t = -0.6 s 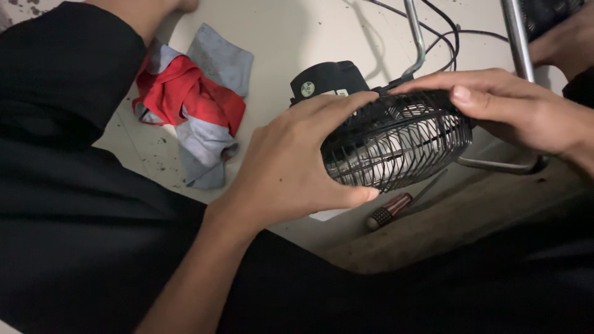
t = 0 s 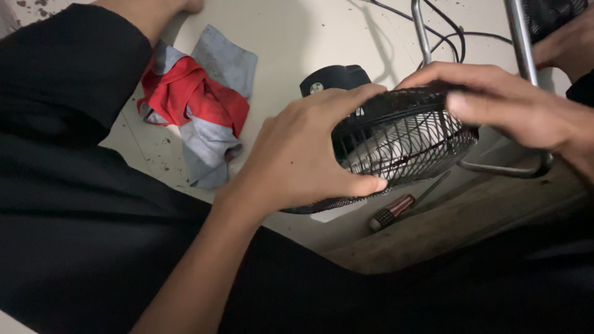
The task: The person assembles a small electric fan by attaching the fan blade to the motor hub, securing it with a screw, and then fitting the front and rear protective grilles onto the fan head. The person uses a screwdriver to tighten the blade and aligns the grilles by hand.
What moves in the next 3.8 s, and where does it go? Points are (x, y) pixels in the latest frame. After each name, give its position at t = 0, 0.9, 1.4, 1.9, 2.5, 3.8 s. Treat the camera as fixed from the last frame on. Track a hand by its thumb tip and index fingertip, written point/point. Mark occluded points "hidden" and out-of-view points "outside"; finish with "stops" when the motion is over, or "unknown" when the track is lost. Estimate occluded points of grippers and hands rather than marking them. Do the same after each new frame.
small black electric fan: (394, 139) (389, 63) (374, 42) (388, 25) (376, 31) (404, 62)
left hand: (373, 187)/(376, 90) (184, 11)/(236, 12) outside (389, 24)/outside (359, 49)/outside (161, 113)/(290, 36)
right hand: (438, 116)/(400, 101) (506, 55)/(512, 29) (469, 74)/(467, 34) (442, 99)/(436, 84) (432, 118)/(444, 79) outside/(477, 92)

